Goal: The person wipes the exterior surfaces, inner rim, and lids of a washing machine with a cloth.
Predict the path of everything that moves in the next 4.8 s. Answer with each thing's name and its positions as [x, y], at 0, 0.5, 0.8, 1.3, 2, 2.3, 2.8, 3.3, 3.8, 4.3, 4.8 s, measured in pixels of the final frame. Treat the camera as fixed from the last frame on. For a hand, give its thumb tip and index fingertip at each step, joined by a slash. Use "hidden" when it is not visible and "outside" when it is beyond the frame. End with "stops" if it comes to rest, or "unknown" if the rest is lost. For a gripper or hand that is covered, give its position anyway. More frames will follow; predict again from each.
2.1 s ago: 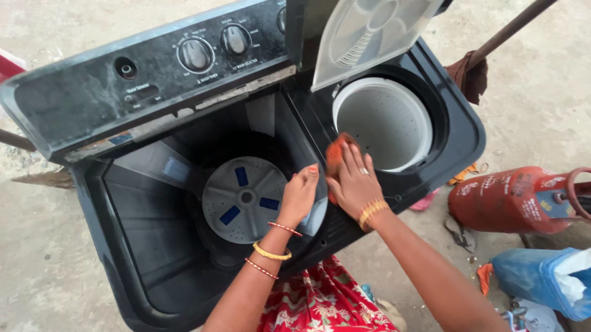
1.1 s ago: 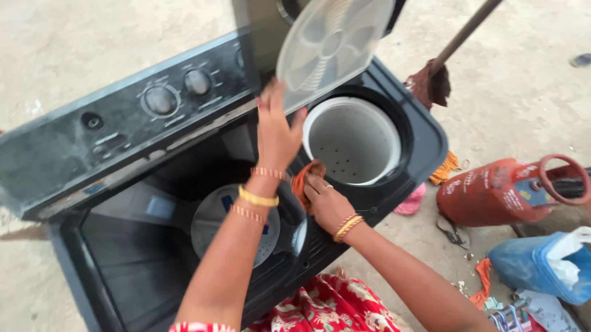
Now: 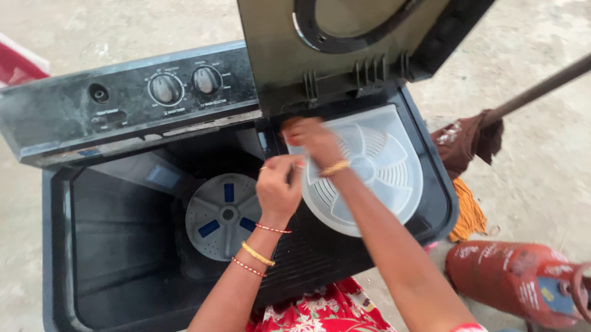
small orange cleaning cloth: [295, 127] [321, 118] [396, 96] [409, 93] [307, 113] [273, 120] [290, 166] [284, 175] [271, 154] [328, 239] [334, 247]
left hand: [301, 163]/[301, 160] [316, 161]/[311, 148] [350, 154]/[346, 140] [289, 171]/[284, 161] [272, 159]/[267, 144] [253, 168]/[251, 156] [265, 190]/[272, 179] [255, 192]/[258, 181] [250, 193]/[256, 190] [307, 228]/[289, 198] [337, 231]/[339, 212]
right hand: [297, 144]/[295, 138] [333, 129]/[319, 117] [406, 107]/[394, 96] [416, 88]/[415, 89] [303, 135]/[300, 112] [265, 136]/[260, 125] [288, 191]/[285, 172] [267, 211]/[278, 181] [255, 190]/[262, 162] [302, 282]/[319, 244] [280, 275]/[307, 248]

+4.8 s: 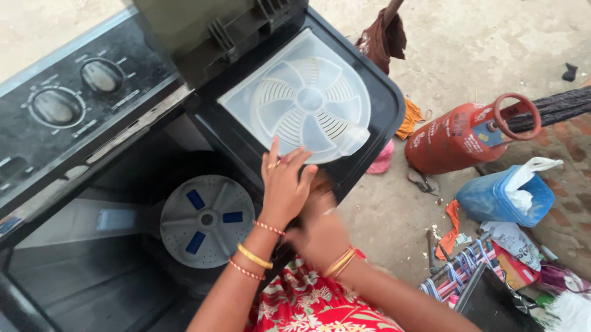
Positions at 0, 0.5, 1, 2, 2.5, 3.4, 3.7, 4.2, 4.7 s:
small orange cleaning cloth: [319, 184] [401, 109] [379, 67] [383, 58] [371, 141] [283, 178] [278, 206] [304, 189] [311, 197]
left hand: [315, 169]/[309, 152] [375, 139]/[367, 124] [376, 116]/[367, 106] [359, 126]/[344, 117] [324, 169]/[311, 154] [267, 186]/[268, 177] [266, 189]/[260, 177] [287, 174]/[305, 174] [284, 153]/[293, 151]
right hand: [283, 235]/[296, 198] [398, 130]/[399, 122] [370, 116]/[371, 78] [360, 101]/[376, 64] [329, 178]/[358, 144] [273, 232]/[278, 188] [284, 210]/[274, 204] [302, 198]/[302, 182] [326, 198]/[314, 199]

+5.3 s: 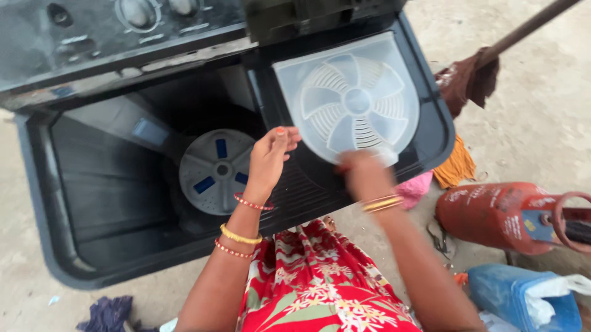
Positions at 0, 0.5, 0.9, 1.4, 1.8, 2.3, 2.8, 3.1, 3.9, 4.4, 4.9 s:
small orange cleaning cloth: [344, 166] [331, 163] [285, 211] [226, 241] [411, 170] [298, 193] [336, 143] [362, 111] [304, 118] [377, 66] [353, 61]
left hand: [282, 128]/[296, 130] [231, 132]/[251, 133] [206, 149]/[224, 145] [255, 160]/[265, 157] [287, 187]/[285, 171] [294, 165]/[292, 158] [290, 130]/[290, 127] [322, 143]/[309, 125] [329, 158]/[292, 105] [328, 159]/[288, 105] [323, 162]/[285, 107]
right hand: [350, 167]/[343, 167] [330, 162]/[320, 158] [291, 213]/[280, 215] [231, 248]/[222, 244] [410, 179]/[406, 173] [308, 204]/[299, 201] [345, 150]/[334, 140] [361, 113]/[357, 109] [311, 132]/[304, 127] [373, 66]/[373, 71] [350, 66]/[348, 62]

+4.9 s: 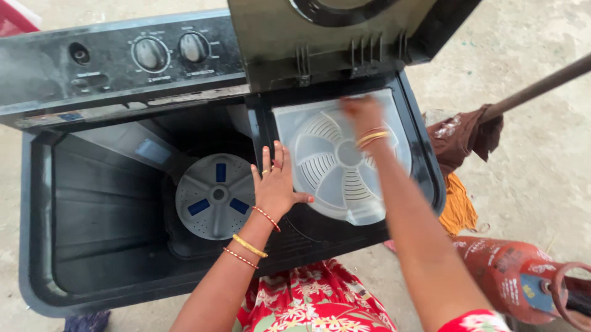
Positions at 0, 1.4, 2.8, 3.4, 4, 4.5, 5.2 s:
small orange cleaning cloth: [352, 105] [270, 99] [384, 73] [336, 84] [317, 78] [384, 74] [392, 71]
left hand: [313, 202]/[281, 146] [309, 203]/[277, 147] [305, 204]/[277, 148] [286, 177]/[276, 153] [289, 158]/[285, 155] [341, 104]/[333, 68] [326, 110]/[330, 71]
right hand: [348, 109]/[347, 106] [272, 111]/[261, 100] [381, 87]/[372, 75] [334, 84]/[340, 77] [317, 80]/[319, 75] [383, 70]/[386, 66] [392, 67]/[396, 68]

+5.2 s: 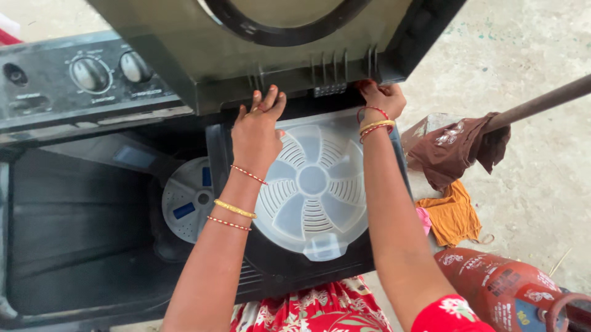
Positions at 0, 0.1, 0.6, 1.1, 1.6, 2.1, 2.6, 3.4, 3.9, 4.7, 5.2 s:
small orange cleaning cloth: [368, 87] [368, 87] [335, 94] [336, 99] [252, 109] [239, 116] [184, 116] [237, 109] [251, 114] [199, 141] [236, 229]
left hand: [281, 135]/[282, 95] [286, 139]/[281, 97] [272, 165]/[269, 132] [238, 148]/[234, 126] [204, 139]/[208, 123] [207, 155]/[209, 142] [207, 170]/[207, 170] [199, 190]/[197, 174] [200, 193]/[199, 179] [191, 180]/[196, 165] [198, 189]/[198, 175]
right hand: [369, 82]/[373, 83] [362, 87]/[366, 86] [328, 99]/[331, 96] [331, 97]/[329, 93] [253, 114]/[254, 104] [235, 126]/[228, 118] [205, 138]/[184, 115] [212, 140]/[226, 102] [226, 130]/[245, 116] [202, 167]/[206, 162] [236, 233]/[252, 230]

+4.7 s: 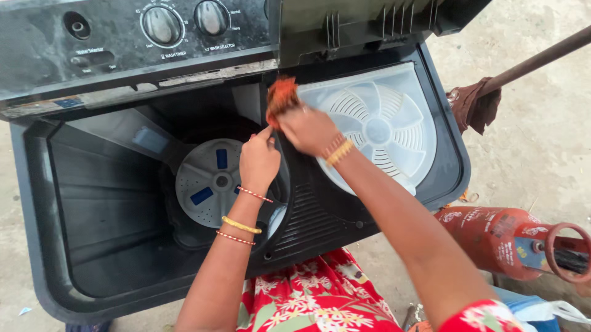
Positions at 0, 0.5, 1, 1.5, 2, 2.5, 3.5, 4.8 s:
small orange cleaning cloth: [281, 99] [329, 180] [289, 97] [304, 147] [322, 228] [454, 167] [357, 186] [421, 64]
left hand: [271, 140]/[272, 125] [284, 146]/[278, 133] [268, 140]/[284, 143] [285, 161]/[296, 159] [318, 220]/[293, 201] [365, 245]/[334, 212] [319, 230]/[293, 203] [391, 192]/[398, 142]
right hand: [284, 125]/[284, 121] [333, 182]/[345, 180] [273, 142]/[285, 97] [291, 206]/[300, 151] [308, 277]/[312, 230] [437, 193]/[448, 166] [319, 224]/[348, 185] [406, 88]/[419, 53]

